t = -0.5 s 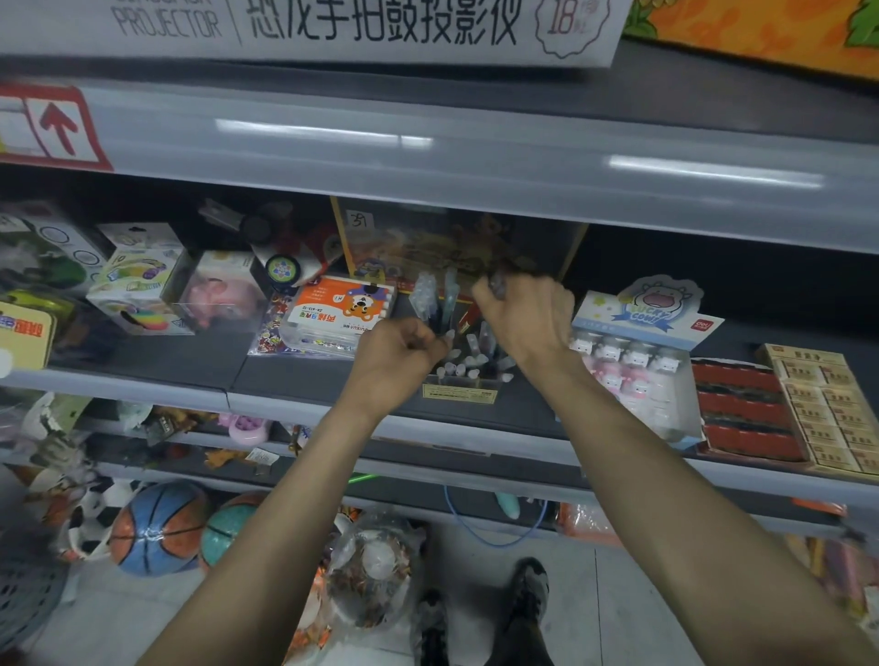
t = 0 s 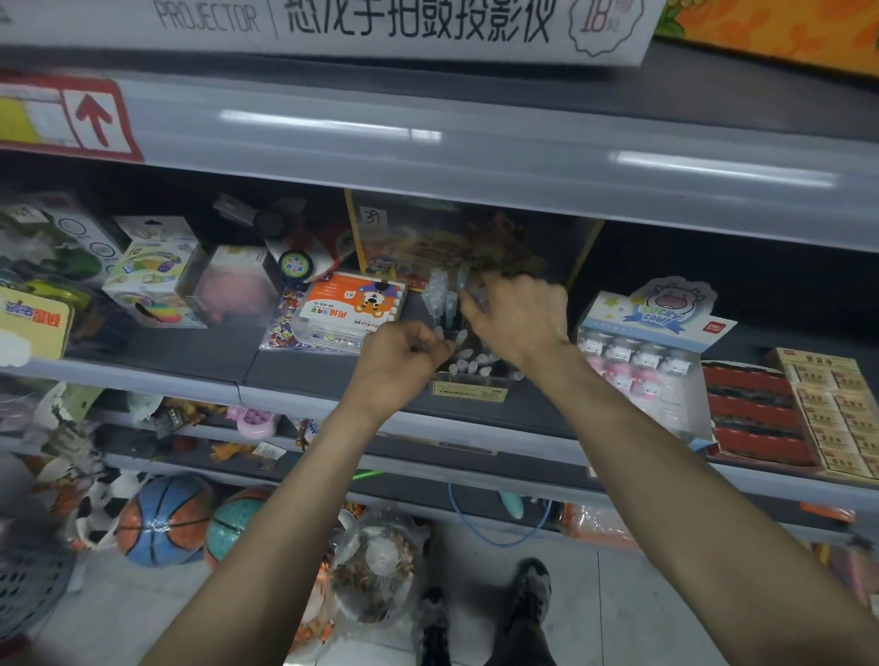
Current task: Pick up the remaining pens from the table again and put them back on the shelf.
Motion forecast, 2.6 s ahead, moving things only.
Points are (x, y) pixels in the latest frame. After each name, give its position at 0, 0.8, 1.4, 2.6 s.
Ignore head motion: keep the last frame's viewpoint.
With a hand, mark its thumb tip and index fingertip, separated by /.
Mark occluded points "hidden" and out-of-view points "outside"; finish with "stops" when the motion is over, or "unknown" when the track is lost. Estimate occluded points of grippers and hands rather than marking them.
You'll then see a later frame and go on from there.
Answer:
bunch of clear-capped pens: (481, 291) (515, 300) stops
left hand: (450, 341)/(441, 357) (467, 376)/(432, 327) (464, 301)/(469, 287) (425, 429)/(433, 416)
right hand: (468, 286)/(487, 295) (507, 330)/(512, 319) (486, 289)/(485, 293) (498, 434)/(499, 419)

